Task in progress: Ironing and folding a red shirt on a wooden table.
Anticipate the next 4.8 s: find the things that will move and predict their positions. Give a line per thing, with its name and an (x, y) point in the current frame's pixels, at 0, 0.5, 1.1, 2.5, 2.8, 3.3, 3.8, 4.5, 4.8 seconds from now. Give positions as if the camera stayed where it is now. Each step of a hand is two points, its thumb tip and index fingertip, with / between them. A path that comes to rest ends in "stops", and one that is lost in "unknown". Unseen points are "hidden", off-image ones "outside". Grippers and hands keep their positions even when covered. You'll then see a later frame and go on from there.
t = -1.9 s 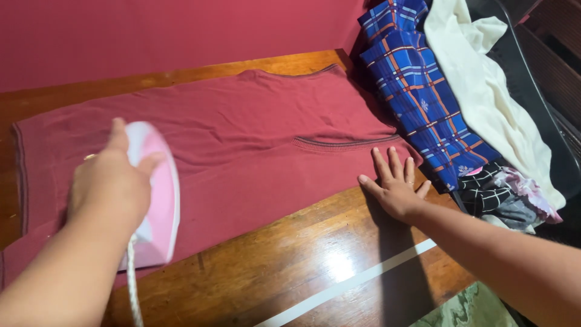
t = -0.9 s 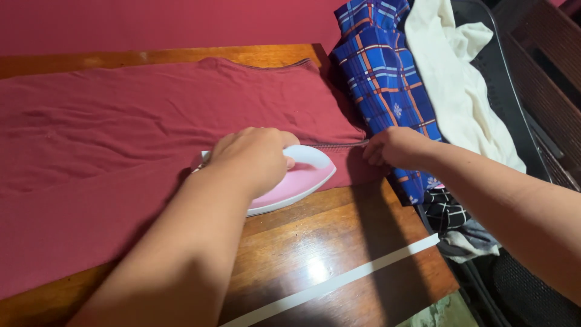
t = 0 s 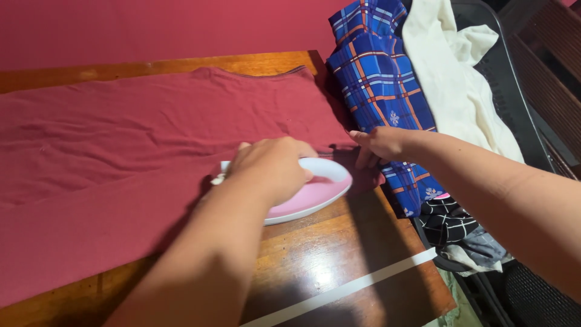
pink and white iron: (295, 191) (249, 194) (189, 193) (83, 219) (57, 227) (5, 243) (6, 228) outside (28, 217)
left hand: (308, 173)/(316, 168) (259, 177)/(272, 165) (202, 170)/(200, 153) (70, 192)/(66, 148) (32, 194)/(32, 153) outside outside outside outside
right hand: (354, 132)/(354, 165) (350, 143)/(357, 165) (294, 182)/(313, 172) (248, 206)/(256, 164) (213, 204)/(222, 152) (142, 235)/(143, 180) (102, 253)/(98, 203) (90, 225)/(107, 189) (141, 234)/(144, 194)

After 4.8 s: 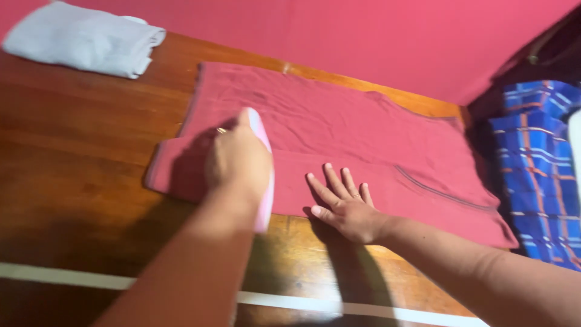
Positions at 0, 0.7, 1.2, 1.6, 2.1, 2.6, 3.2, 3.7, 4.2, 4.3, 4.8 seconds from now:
pink and white iron: (255, 169) (287, 164) (313, 166) (330, 164) (360, 168) (365, 170) (434, 195) (461, 205) (484, 207) (481, 202) (372, 193)
left hand: (249, 136)/(247, 118) (292, 137)/(281, 109) (319, 140)/(313, 113) (335, 139)/(330, 113) (368, 146)/(363, 119) (373, 147)/(366, 122) (453, 179)/(456, 152) (472, 195)/(499, 189) (509, 199)/(539, 202) (502, 191)/(534, 197) (382, 183)/(403, 168)
right hand: (312, 207)/(310, 176) (361, 215)/(358, 184) (398, 220)/(397, 192) (409, 222)/(408, 194) (409, 227)/(410, 194) (438, 227)/(437, 198) (485, 241)/(492, 214) (514, 219)/(481, 209) (492, 162)/(485, 199) (495, 163)/(483, 196) (438, 197)/(441, 174)

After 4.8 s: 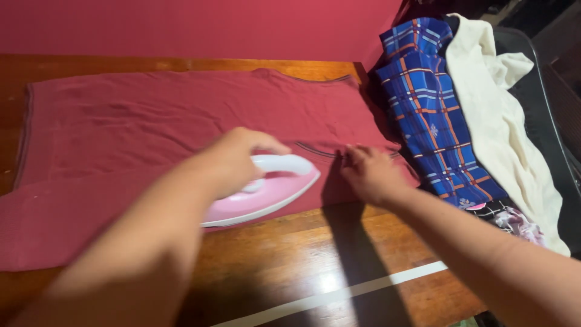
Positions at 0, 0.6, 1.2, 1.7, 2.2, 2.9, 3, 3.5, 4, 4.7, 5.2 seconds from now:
pink and white iron: (257, 190) (215, 194) (194, 181) (174, 180) (146, 179) (96, 182) (92, 204) (76, 202) (56, 206) (134, 176) (181, 164)
left hand: (264, 177)/(287, 156) (221, 181)/(247, 156) (210, 150)/(217, 126) (177, 133)/(183, 130) (144, 134)/(158, 130) (69, 116)/(85, 123) (73, 169)/(71, 138) (61, 148)/(65, 136) (49, 156)/(62, 131) (104, 120)/(128, 122) (159, 101)/(164, 117)
right hand: (346, 173)/(348, 148) (301, 191)/(325, 153) (277, 194)/(298, 164) (278, 199)/(294, 164) (278, 197)/(295, 162) (283, 199)/(297, 165) (284, 198)/(297, 164) (283, 199)/(296, 165) (281, 204)/(297, 169) (282, 200)/(295, 164) (281, 205)/(293, 168)

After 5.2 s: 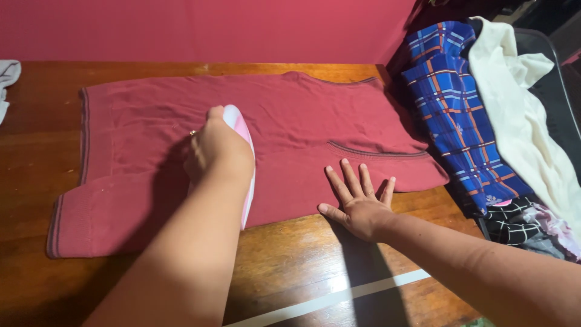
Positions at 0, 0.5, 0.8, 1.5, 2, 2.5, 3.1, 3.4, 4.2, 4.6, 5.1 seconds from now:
pink and white iron: (231, 167) (257, 161) (282, 186) (302, 161) (300, 192) (355, 186) (405, 176) (295, 186) (244, 173) (210, 190) (179, 188)
left hand: (216, 106)/(213, 122) (255, 125)/(256, 117) (286, 160)/(269, 131) (300, 134)/(289, 108) (285, 182)/(306, 154) (350, 176)/(368, 154) (410, 167)/(434, 160) (292, 171)/(312, 149) (236, 138)/(234, 123) (199, 146)/(198, 132) (164, 146)/(165, 132)
right hand: (322, 205)/(329, 170) (323, 209)/(330, 171) (352, 205)/(349, 175) (391, 204)/(381, 176) (436, 181)/(420, 165) (413, 150)/(413, 161) (428, 113)/(411, 149) (393, 164)/(401, 141) (343, 198)/(352, 166) (293, 193)/(307, 151) (267, 208)/(275, 176)

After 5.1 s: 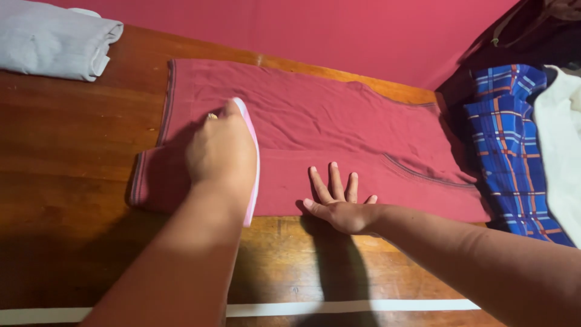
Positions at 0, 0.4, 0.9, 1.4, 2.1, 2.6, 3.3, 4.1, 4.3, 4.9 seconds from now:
pink and white iron: (238, 162) (218, 171) (214, 171) (207, 157) (8, 48) (15, 82) (63, 116) stops
red sleeveless shirt: (307, 145) (307, 145) (307, 145) (307, 145) (307, 145) (307, 145) (307, 145) (307, 145) (294, 147) (298, 148)
left hand: (232, 121)/(231, 110) (209, 133)/(206, 115) (203, 136)/(204, 117) (192, 133)/(186, 110) (30, 110)/outside (61, 151)/(7, 133) (188, 201)/(178, 162) (247, 172)/(219, 140) (249, 182)/(218, 146) (248, 176)/(218, 139)
right hand: (306, 197)/(314, 170) (306, 201)/(315, 168) (307, 202)/(316, 167) (305, 216)/(314, 179) (230, 279)/(219, 206) (225, 285)/(223, 209) (285, 220)/(284, 183) (355, 186)/(365, 160) (353, 199)/(365, 175) (388, 171)/(407, 155)

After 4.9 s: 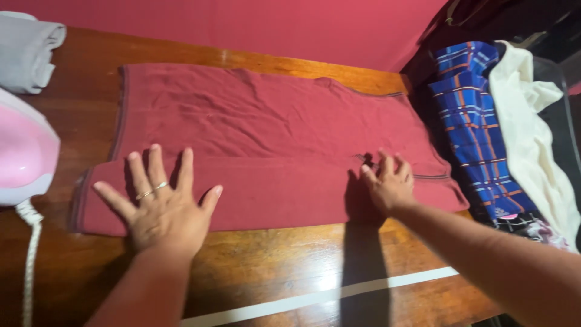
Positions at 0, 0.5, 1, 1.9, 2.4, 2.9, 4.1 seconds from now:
red sleeveless shirt: (271, 153) (264, 163) (259, 158) (280, 166) (278, 179) (275, 190) (277, 190)
left hand: (219, 189)/(182, 151) (225, 216)/(184, 174) (198, 150)/(180, 113) (160, 77)/(155, 74) (138, 183)/(149, 156) (143, 181)/(143, 167) (116, 182)/(101, 150)
right hand: (364, 169)/(382, 151) (361, 192)/(387, 169) (372, 131)/(382, 120) (378, 120)/(380, 116) (420, 175)/(417, 159) (381, 146)/(377, 138) (429, 163)/(426, 156)

